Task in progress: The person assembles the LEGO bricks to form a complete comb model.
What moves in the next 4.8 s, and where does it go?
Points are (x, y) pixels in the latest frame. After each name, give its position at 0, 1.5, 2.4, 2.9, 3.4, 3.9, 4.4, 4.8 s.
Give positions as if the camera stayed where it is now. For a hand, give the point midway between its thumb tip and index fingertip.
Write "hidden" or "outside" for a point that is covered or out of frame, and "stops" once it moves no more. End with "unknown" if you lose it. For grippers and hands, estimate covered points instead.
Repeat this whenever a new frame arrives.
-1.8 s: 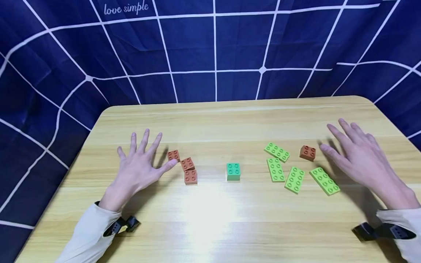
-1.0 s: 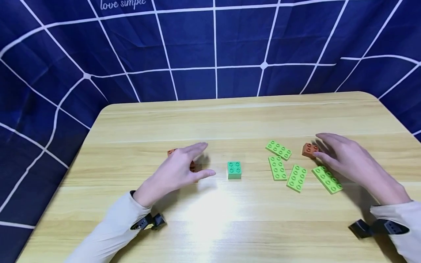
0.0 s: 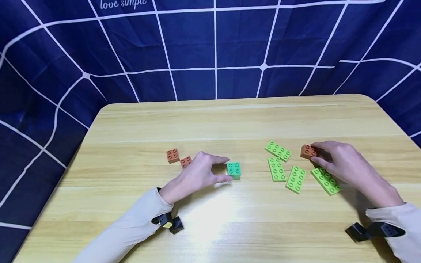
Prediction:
brown 2x2 brick: (308, 152) (291, 147) (264, 155) (251, 158) (245, 160) (242, 162) (238, 163) (236, 164)
right hand: (321, 152) (303, 147) (274, 154) (260, 158) (254, 161) (250, 162) (248, 164) (246, 165)

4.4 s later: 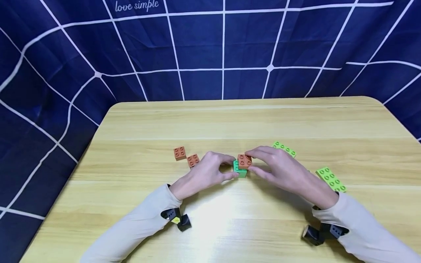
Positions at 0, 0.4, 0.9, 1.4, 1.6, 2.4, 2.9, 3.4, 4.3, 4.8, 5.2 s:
left hand: (245, 172) (245, 172) (245, 172) (245, 171) (245, 170) (245, 169) (246, 166) stops

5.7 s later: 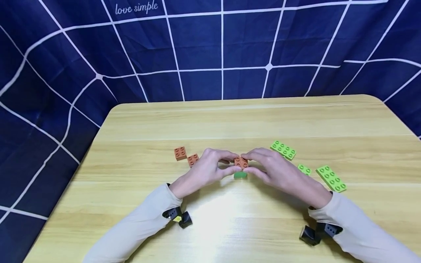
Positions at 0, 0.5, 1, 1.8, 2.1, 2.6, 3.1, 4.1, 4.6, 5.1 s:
lime green 2x4 plate: (304, 170) (304, 170) (304, 170) (304, 170) (305, 171) (306, 167) (302, 160) (285, 143) (273, 143) (269, 135)
right hand: (250, 165) (274, 156) (303, 157) (313, 174) (308, 176) (310, 176) (306, 171) (292, 161) (282, 159) (276, 156)

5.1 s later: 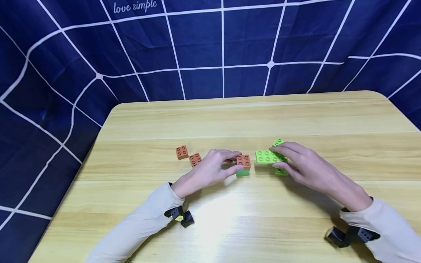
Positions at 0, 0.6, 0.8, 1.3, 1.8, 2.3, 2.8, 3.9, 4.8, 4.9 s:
lime green 2x4 plate: (270, 157) (260, 157) (258, 157) (253, 158) stops
right hand: (277, 157) (268, 157) (266, 158) (261, 159) stops

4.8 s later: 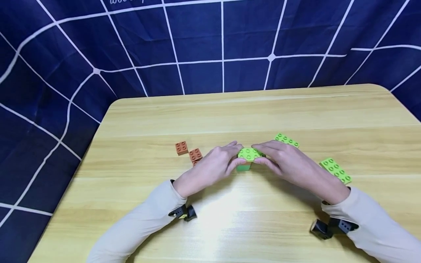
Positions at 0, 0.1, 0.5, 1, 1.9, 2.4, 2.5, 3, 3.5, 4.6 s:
brown 2x2 brick: (182, 148) (182, 148) (182, 148) (182, 148) (184, 144) (200, 143) (205, 143) (225, 146) (239, 152) (248, 151)
left hand: (253, 157) (253, 157) (225, 148) (193, 149) (190, 146) (206, 142) (211, 142) (232, 147) (247, 153) (255, 153)

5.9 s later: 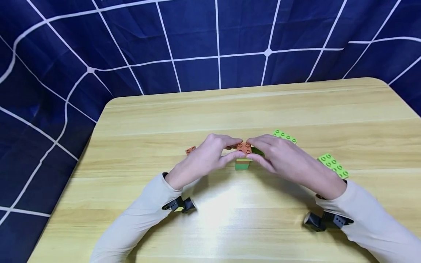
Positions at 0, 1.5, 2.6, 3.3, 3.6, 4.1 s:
right hand: (251, 150) (250, 144) (252, 145) (324, 157) (333, 163) (339, 167)

